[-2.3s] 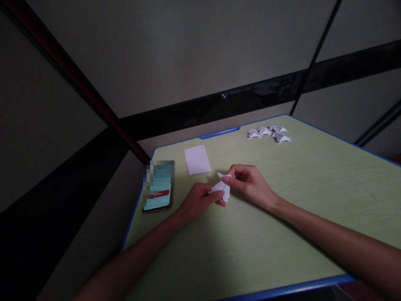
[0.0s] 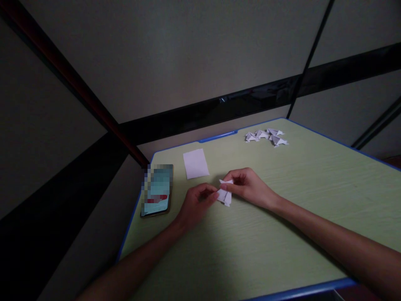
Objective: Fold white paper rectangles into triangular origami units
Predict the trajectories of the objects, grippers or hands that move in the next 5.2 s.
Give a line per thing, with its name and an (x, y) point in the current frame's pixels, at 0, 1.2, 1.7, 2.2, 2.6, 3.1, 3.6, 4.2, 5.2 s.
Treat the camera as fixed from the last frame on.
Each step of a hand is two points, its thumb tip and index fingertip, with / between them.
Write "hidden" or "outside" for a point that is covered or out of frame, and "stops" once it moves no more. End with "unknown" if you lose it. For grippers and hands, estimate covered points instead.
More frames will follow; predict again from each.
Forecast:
folded white origami unit: (225, 193) (213, 179) (213, 179) (212, 178) (215, 179) (262, 147) (265, 142) stops
left hand: (219, 194)/(220, 197) (211, 185)/(210, 192) (213, 186)/(211, 193) (212, 186)/(211, 192) (214, 188)/(212, 193) (213, 188)/(212, 192) (214, 188)/(212, 192) (215, 191)/(216, 197) (199, 171)/(198, 174)
right hand: (220, 187)/(222, 190) (222, 185)/(223, 179) (224, 184)/(223, 180) (222, 181)/(222, 184) (223, 181)/(226, 186) (268, 149)/(268, 153) (268, 152)/(261, 152) (262, 156)/(259, 158) (242, 178)/(236, 179)

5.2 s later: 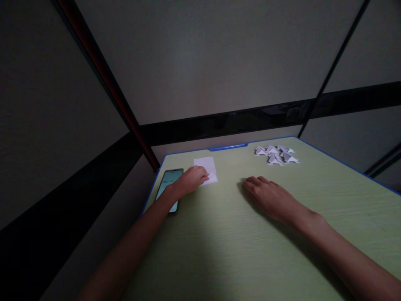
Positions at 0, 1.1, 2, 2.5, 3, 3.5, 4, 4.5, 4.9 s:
white rectangular paper sheet: (206, 171) (231, 193) (237, 210) (234, 219) (243, 204) (241, 202) (241, 207) (238, 214) (237, 214)
left hand: (208, 178)/(207, 181) (206, 182)/(206, 189) (231, 203)/(228, 205) (225, 196)/(228, 202) (232, 209)/(232, 210) (227, 200)/(222, 204) (229, 204)/(221, 198) (229, 199)/(229, 202) (228, 199)/(230, 203)
right hand: (251, 190)/(245, 190) (238, 184)/(242, 173) (232, 192)/(235, 178) (235, 186)/(243, 184) (235, 187)/(241, 187) (240, 182)/(238, 187) (237, 193)/(237, 193) (234, 201)/(234, 200) (234, 200)/(233, 199)

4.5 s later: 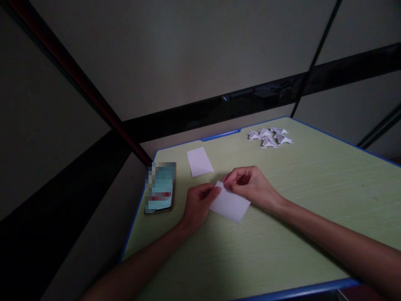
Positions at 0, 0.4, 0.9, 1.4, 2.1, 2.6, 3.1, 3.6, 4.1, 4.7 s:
white rectangular paper sheet: (230, 203) (229, 203) (219, 191) (216, 189) (232, 201) (226, 201) (225, 199) (219, 190) (220, 185) (218, 184)
left hand: (222, 188)/(223, 191) (221, 188)/(225, 192) (209, 182)/(212, 186) (206, 180)/(209, 183) (225, 195)/(220, 201) (221, 191)/(218, 203) (220, 189)/(217, 201) (213, 184)/(210, 196) (215, 183)/(214, 194) (211, 183)/(212, 194)
right hand: (227, 189)/(227, 188) (227, 189)/(226, 187) (223, 185)/(226, 185) (224, 179)/(229, 182) (230, 181)/(235, 166) (223, 192)/(226, 185) (221, 192)/(223, 197) (223, 194)/(231, 193) (227, 171)/(233, 178) (222, 176)/(231, 190)

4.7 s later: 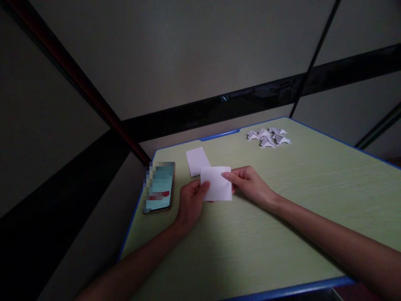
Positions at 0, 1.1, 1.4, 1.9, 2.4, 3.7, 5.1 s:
white rectangular paper sheet: (216, 184) (211, 178) (217, 175) (235, 221) (255, 219) (220, 215) (217, 204)
left hand: (210, 182)/(210, 193) (205, 179)/(206, 183) (217, 186)/(214, 188) (226, 200)/(224, 208) (222, 205)/(219, 215) (216, 189)/(210, 202) (209, 182)/(205, 195)
right hand: (220, 176)/(229, 189) (219, 196)/(229, 192) (231, 167)/(232, 175) (226, 200)/(236, 203) (245, 187)/(253, 193) (220, 196)/(229, 205) (221, 188)/(231, 196)

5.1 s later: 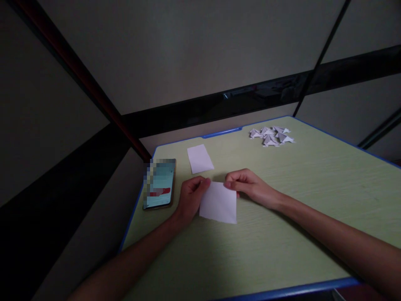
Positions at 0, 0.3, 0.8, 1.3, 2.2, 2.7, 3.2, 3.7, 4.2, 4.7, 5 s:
white rectangular paper sheet: (219, 202) (236, 207) (242, 204) (224, 189) (221, 197) (215, 193) (215, 189) (221, 187) (219, 181) (219, 186) (223, 186)
left hand: (211, 180)/(207, 193) (219, 189)/(215, 200) (216, 190)/(215, 200) (214, 184)/(217, 185) (215, 182)/(214, 191) (215, 181)/(214, 192) (219, 191)/(219, 192) (219, 187)/(218, 189) (218, 186)/(217, 188) (221, 186)/(218, 191) (225, 195)/(225, 195)
right hand: (224, 186)/(234, 194) (228, 183)/(237, 190) (233, 179)/(240, 184) (230, 173)/(236, 182) (231, 196)/(226, 192) (230, 196)/(224, 192) (221, 183)/(228, 187) (224, 180)/(226, 178) (229, 191)/(223, 184) (226, 189)/(227, 191) (224, 182)/(229, 186)

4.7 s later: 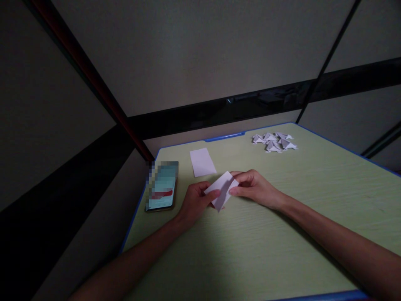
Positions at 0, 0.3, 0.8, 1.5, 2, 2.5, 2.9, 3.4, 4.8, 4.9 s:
white rectangular paper sheet: (221, 191) (226, 190) (228, 187) (227, 188) (224, 188) (226, 192) (225, 201) (224, 196) (219, 185) (219, 185)
left hand: (223, 191)/(220, 195) (227, 199)/(227, 199) (222, 190)/(227, 191) (226, 192)/(229, 193) (223, 191)/(226, 194) (227, 195)/(225, 202) (229, 197)/(228, 210) (226, 193)/(229, 202) (221, 187)/(214, 210) (220, 186)/(213, 210)
right hand: (229, 193)/(229, 196) (226, 187)/(232, 190) (228, 185)/(232, 187) (228, 183)/(235, 190) (230, 180)/(235, 186) (230, 181)/(238, 185) (225, 190)/(236, 190) (223, 190)/(229, 188) (223, 184)/(232, 199) (222, 184)/(233, 201)

